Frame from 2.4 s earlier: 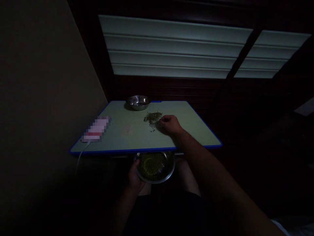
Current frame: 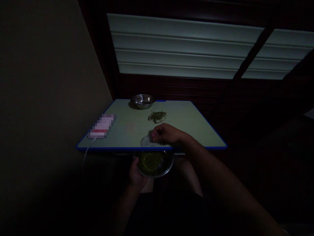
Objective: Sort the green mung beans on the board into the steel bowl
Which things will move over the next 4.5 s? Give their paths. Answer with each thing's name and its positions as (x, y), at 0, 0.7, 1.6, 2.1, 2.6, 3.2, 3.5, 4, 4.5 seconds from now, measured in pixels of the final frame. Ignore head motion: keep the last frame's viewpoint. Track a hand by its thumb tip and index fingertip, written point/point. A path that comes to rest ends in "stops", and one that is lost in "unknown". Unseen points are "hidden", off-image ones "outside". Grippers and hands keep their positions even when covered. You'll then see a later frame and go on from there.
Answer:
clear plastic scraper: (148, 141) (154, 121) (161, 120) (160, 121) (161, 120) (161, 121) (161, 121) (160, 121) (157, 123)
left hand: (137, 156)/(142, 150) (140, 157)/(144, 153) (143, 157)/(147, 154) (142, 157)/(146, 154) (144, 158)/(148, 156) stops
right hand: (153, 142)/(153, 140) (159, 121)/(163, 121) (164, 120)/(163, 119) (164, 121)/(164, 121) (165, 120)/(165, 121) (164, 120)/(164, 121) (164, 121)/(164, 121) (162, 122)/(163, 123) (161, 124)/(162, 124)

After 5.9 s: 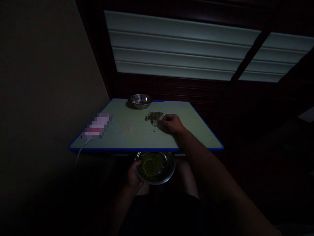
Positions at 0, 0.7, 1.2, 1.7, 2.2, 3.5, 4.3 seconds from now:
clear plastic scraper: (158, 122) (160, 122) (160, 122) (159, 122) (158, 122) (155, 127) (150, 139)
right hand: (162, 122)/(163, 123) (164, 121)/(164, 123) (164, 122)/(164, 123) (164, 122)/(164, 123) (163, 121)/(163, 123) (159, 128)/(158, 124) (156, 142)/(155, 139)

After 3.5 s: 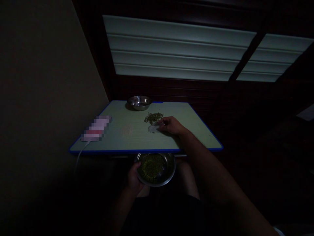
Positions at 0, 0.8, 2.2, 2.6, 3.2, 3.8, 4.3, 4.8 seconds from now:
clear plastic scraper: (154, 128) (150, 141) (149, 143) (150, 143) (161, 119) (161, 122) (166, 122) (163, 123)
right hand: (159, 130)/(157, 125) (155, 144)/(154, 140) (156, 146)/(155, 141) (158, 147)/(156, 142) (165, 118)/(166, 116) (166, 120)/(165, 120) (170, 121)/(170, 121) (168, 122)/(168, 122)

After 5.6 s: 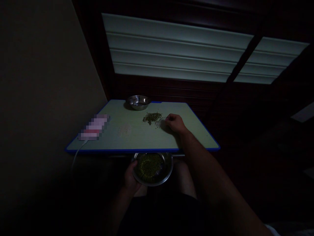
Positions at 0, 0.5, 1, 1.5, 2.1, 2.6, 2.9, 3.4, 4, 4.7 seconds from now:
clear plastic scraper: (161, 123) (159, 125) (158, 124) (162, 121) (161, 121) (161, 121) (161, 122) (160, 123) (158, 124) (154, 126)
right hand: (166, 122)/(166, 122) (163, 125)/(165, 125) (163, 125)/(164, 125) (166, 121)/(166, 122) (165, 120)/(164, 121) (165, 120)/(164, 121) (165, 121)/(165, 121) (165, 122)/(165, 123) (162, 123)/(163, 124) (159, 127)/(160, 127)

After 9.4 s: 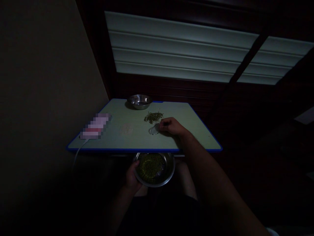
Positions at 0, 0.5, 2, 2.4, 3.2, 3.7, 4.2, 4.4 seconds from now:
clear plastic scraper: (155, 129) (158, 127) (149, 144) (150, 135) (168, 119) (164, 118) (160, 121) (158, 121)
right hand: (159, 129)/(161, 129) (163, 127)/(165, 127) (154, 144)/(156, 143) (155, 134)/(158, 133) (174, 120)/(172, 119) (168, 119)/(167, 120) (164, 120)/(164, 121) (163, 121)/(162, 122)

